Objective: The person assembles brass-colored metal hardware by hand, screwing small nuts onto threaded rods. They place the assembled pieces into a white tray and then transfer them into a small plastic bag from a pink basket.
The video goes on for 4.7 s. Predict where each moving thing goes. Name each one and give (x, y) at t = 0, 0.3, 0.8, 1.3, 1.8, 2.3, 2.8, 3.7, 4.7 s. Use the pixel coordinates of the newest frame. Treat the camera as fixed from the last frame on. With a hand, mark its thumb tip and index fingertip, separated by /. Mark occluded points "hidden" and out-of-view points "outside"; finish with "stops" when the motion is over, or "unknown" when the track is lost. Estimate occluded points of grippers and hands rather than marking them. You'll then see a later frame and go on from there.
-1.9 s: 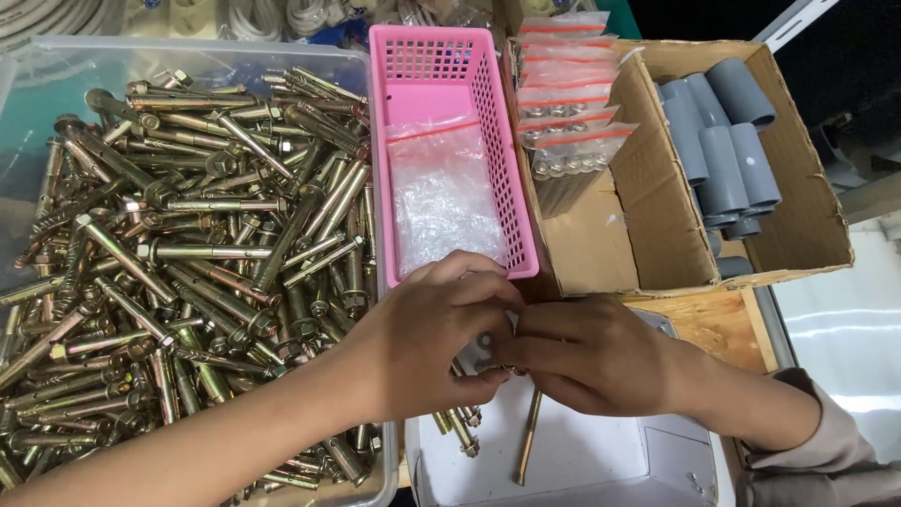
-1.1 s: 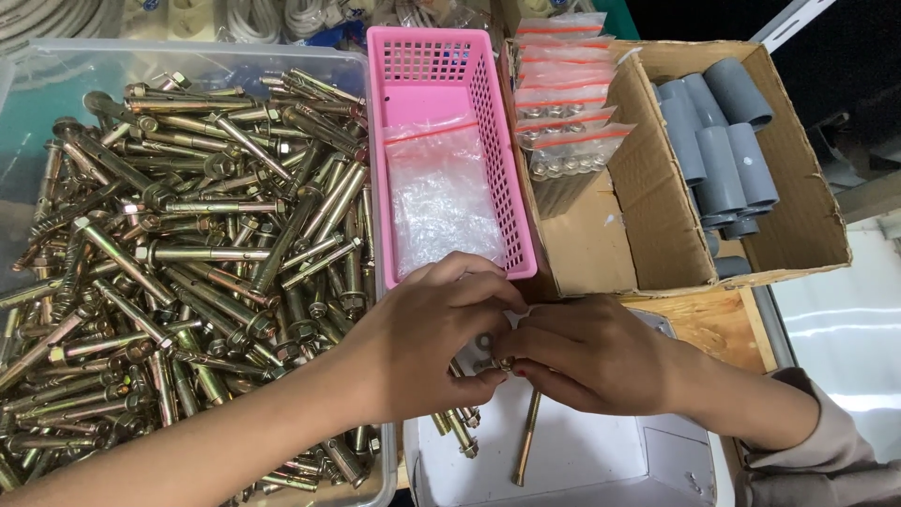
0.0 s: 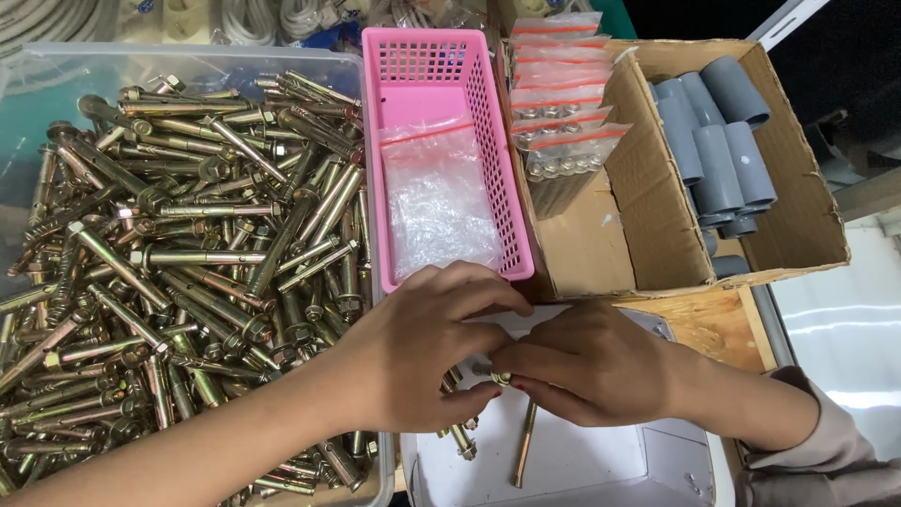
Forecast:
brass anchor bolt with nut: (494, 373) (495, 373) (501, 368) (494, 379) (494, 377) (490, 375) (491, 377) (499, 384) (485, 348)
left hand: (502, 392)/(502, 354) (507, 390)/(498, 352) (500, 398)/(477, 365) (493, 390)/(511, 380) (493, 385)/(505, 367) (497, 389)/(522, 361) (493, 382)/(509, 365) (468, 356)/(496, 346) (464, 355)/(504, 334)
right hand: (522, 379)/(497, 367) (523, 376)/(498, 360) (518, 373)/(499, 356) (518, 388)/(500, 370) (514, 384)/(489, 356) (511, 371)/(495, 368) (515, 370)/(497, 359) (515, 394)/(514, 382) (539, 420)/(521, 400)

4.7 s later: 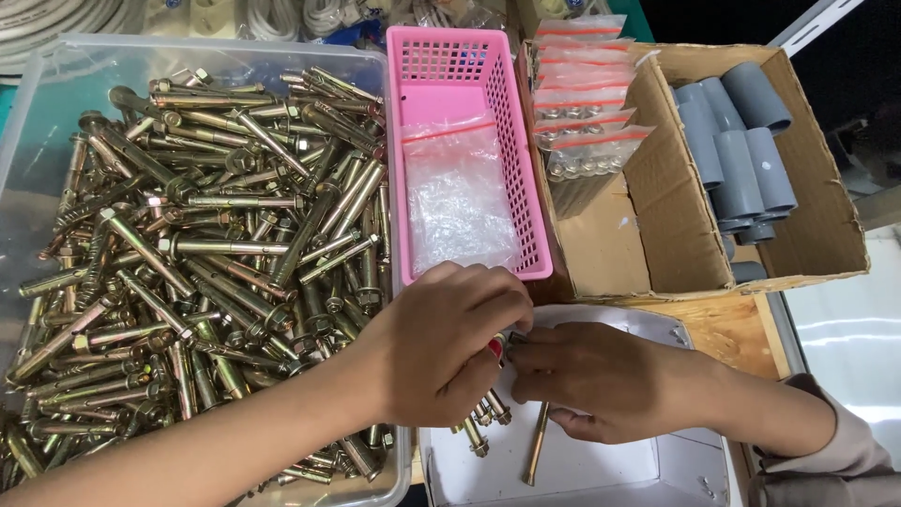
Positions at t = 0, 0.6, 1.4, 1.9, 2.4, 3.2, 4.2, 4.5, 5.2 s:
brass anchor bolt with nut: (503, 346) (491, 394) (492, 406) stops
brass threaded rod: (538, 439) (537, 429) (525, 390) (506, 379) (510, 374) (498, 361) stops
brass anchor bolt with nut: (473, 434) (473, 434) (473, 434) (473, 434) (473, 434) (477, 436) (502, 467) (490, 455) (470, 450)
long brass sleeve: (455, 427) (455, 427) (455, 427) (455, 427) (455, 427) (455, 427) (445, 446) (442, 474) (454, 501)
left hand: (485, 351)/(524, 332) (508, 392)/(507, 358) (507, 399)/(512, 381) (508, 393)/(523, 374) (509, 393)/(513, 369) (514, 383)/(503, 365) (510, 380)/(503, 365) (516, 379)/(503, 361) (517, 382)/(503, 362)
right hand: (553, 420)/(535, 400) (538, 438)/(534, 425) (531, 397)/(512, 386) (565, 389)/(548, 364) (551, 444)/(533, 433) outside (536, 455)/(457, 451) (525, 499)/(470, 497) outside

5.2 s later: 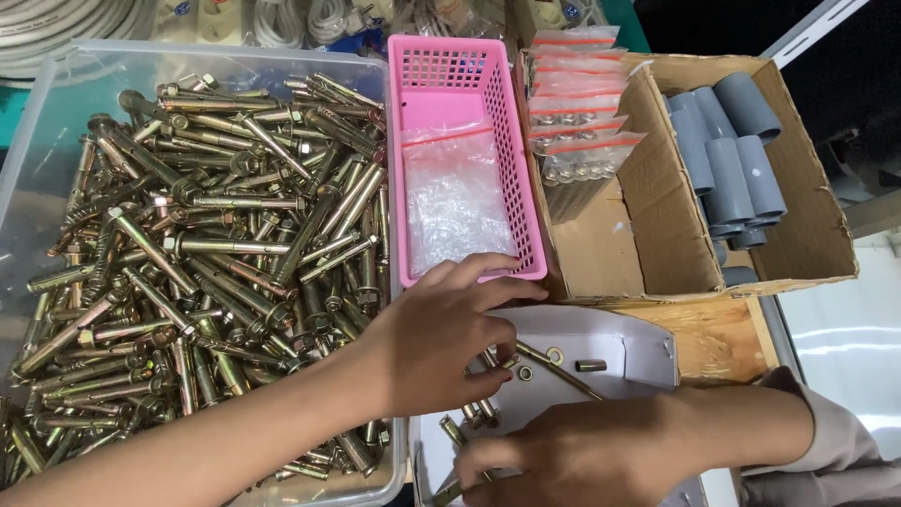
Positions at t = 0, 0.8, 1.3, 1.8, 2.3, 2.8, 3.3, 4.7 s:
brass anchor bolt with nut: (465, 445) (460, 436) (460, 436) (469, 425) (470, 428) (475, 462) stops
long brass sleeve: (448, 493) (450, 494) (463, 491) (463, 489) (477, 474) (557, 379) (552, 378) hidden
left hand: (512, 380)/(498, 360) (510, 378)/(499, 361) (510, 378)/(504, 359) (509, 378)/(501, 359) (510, 378)/(500, 361) (509, 385)/(518, 367) (505, 386)/(515, 370) (499, 384)/(508, 363)
right hand: outside outside outside/(442, 460) outside (508, 500)/(517, 493) (533, 370)/(526, 361) (539, 374)/(522, 365) (573, 347)/(563, 362)

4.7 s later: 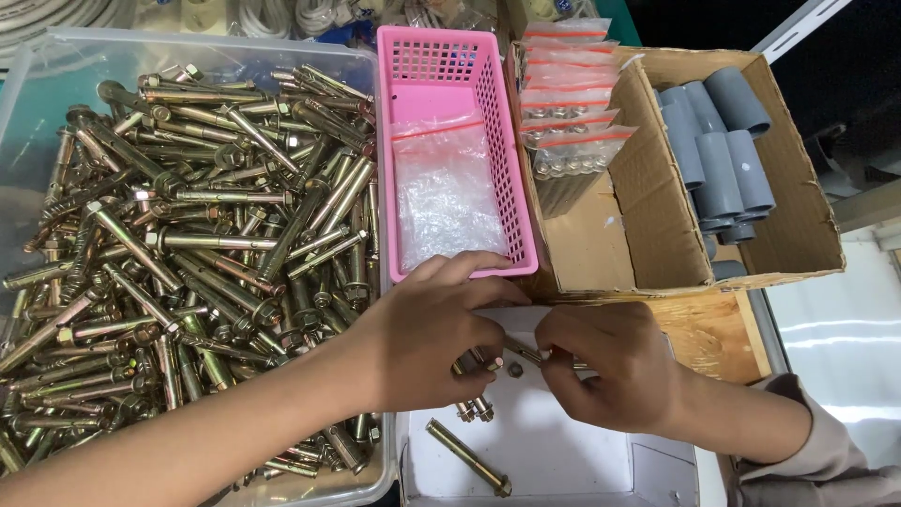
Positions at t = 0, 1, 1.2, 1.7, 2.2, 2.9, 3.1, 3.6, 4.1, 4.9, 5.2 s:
left hand: (492, 379)/(500, 358) (497, 391)/(488, 373) (497, 391)/(490, 373) (501, 390)/(488, 364) (501, 389)/(502, 362) (497, 388)/(496, 364) (497, 388)/(495, 367) (496, 386)/(500, 362) (498, 389)/(506, 357) (496, 398)/(514, 351) (500, 384)/(512, 352)
right hand: (566, 341)/(555, 356) (521, 375)/(505, 366) (510, 367)/(502, 361) (514, 385)/(522, 368) (518, 363)/(510, 335) (519, 371)/(514, 353) (518, 372)/(514, 351) (513, 374)/(511, 353) (519, 377)/(505, 359) (511, 377)/(506, 357) (508, 373)/(504, 356)

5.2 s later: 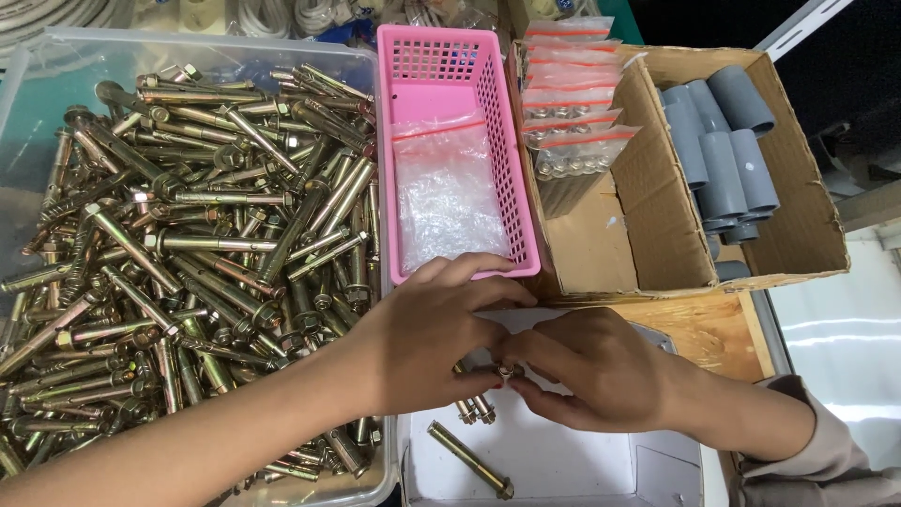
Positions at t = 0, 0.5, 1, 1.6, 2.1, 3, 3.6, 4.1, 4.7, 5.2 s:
brass flat washer: hidden hidden hidden hidden (525, 369) (505, 367) stops
left hand: (502, 386)/(514, 354) (496, 387)/(500, 358) (500, 387)/(494, 358) (498, 383)/(490, 364) (500, 385)/(496, 365) (498, 387)/(492, 362) (497, 385)/(494, 358) (498, 386)/(495, 359) (494, 383)/(491, 363) (501, 382)/(504, 353)
right hand: (510, 376)/(507, 359) (517, 364)/(503, 343) (512, 366)/(507, 366) (543, 391)/(517, 394) (551, 384)/(545, 369) (521, 379)/(523, 376) (515, 380)/(541, 384) (517, 387)/(538, 378) (517, 453)/(539, 438) (505, 366)/(498, 351)

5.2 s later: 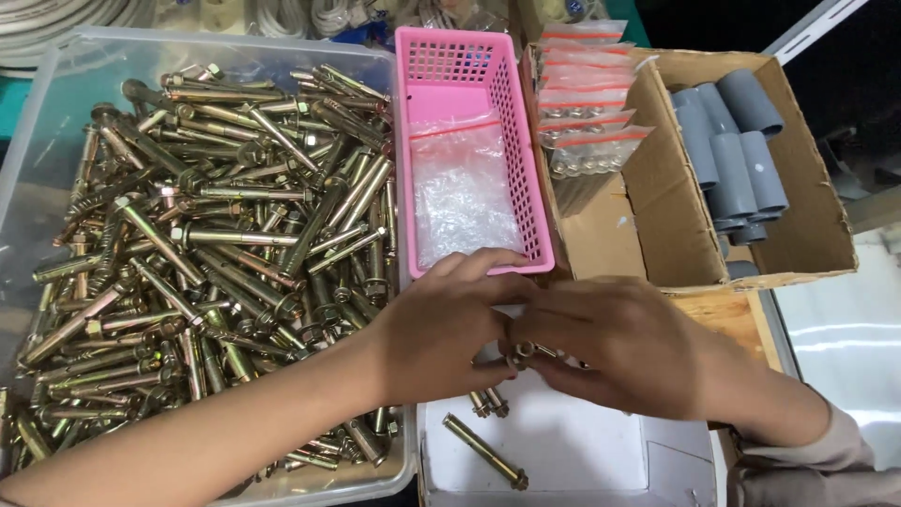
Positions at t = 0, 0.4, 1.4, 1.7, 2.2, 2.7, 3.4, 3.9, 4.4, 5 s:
small brass nut: (524, 348) (513, 372) (520, 359) stops
left hand: (517, 375)/(519, 348) (507, 373)/(511, 362) (511, 374)/(522, 342) (510, 374)/(523, 348) (510, 374)/(505, 360) (509, 374)/(508, 353) (515, 379)/(505, 356) (508, 376)/(511, 351) stops
right hand: (523, 357)/(516, 343) (513, 382)/(505, 370) (524, 364)/(518, 359) (521, 367)/(513, 358) (530, 362)/(523, 360) (528, 359)/(521, 360) (511, 370)/(529, 357) (531, 360)/(528, 361) (507, 376)/(528, 358) (522, 365)/(529, 360)

